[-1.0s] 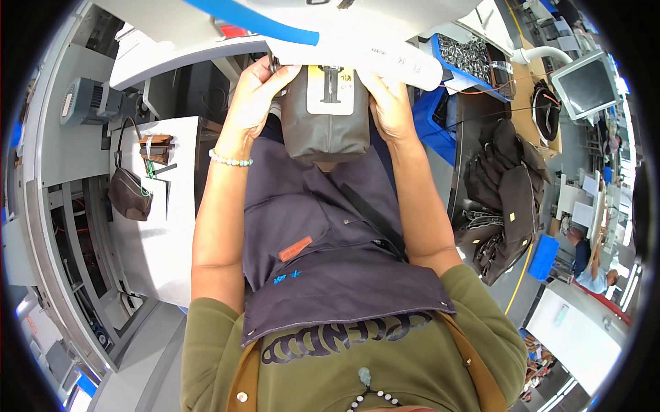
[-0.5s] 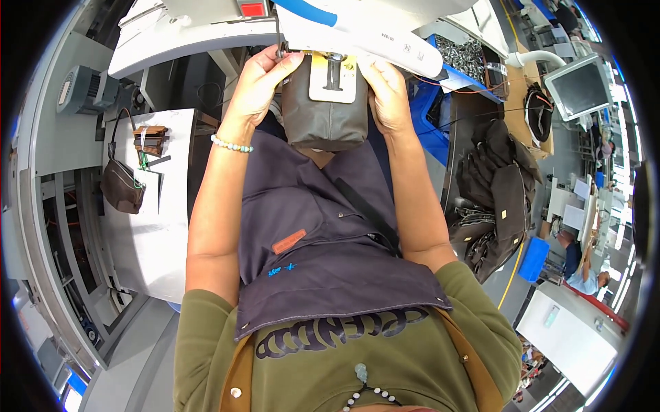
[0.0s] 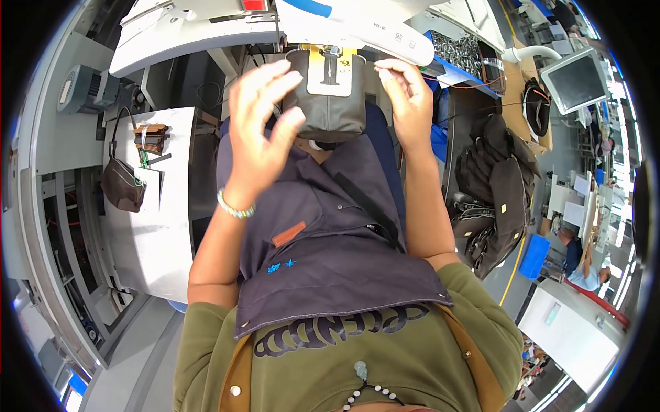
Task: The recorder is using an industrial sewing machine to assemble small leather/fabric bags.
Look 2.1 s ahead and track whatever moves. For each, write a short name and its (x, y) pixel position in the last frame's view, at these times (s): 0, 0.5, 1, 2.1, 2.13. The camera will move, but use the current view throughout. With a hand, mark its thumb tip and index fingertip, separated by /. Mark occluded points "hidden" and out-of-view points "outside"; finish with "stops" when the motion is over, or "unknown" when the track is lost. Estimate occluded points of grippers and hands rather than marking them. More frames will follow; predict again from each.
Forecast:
left hand: (306, 114)/(297, 77) (307, 146)/(305, 133) (317, 132)/(317, 120) (270, 93)/(292, 88) (270, 93)/(292, 87)
right hand: (383, 76)/(380, 68) (363, 94)/(343, 73) (351, 88)/(332, 63) (340, 101)/(324, 101) (338, 101)/(323, 101)

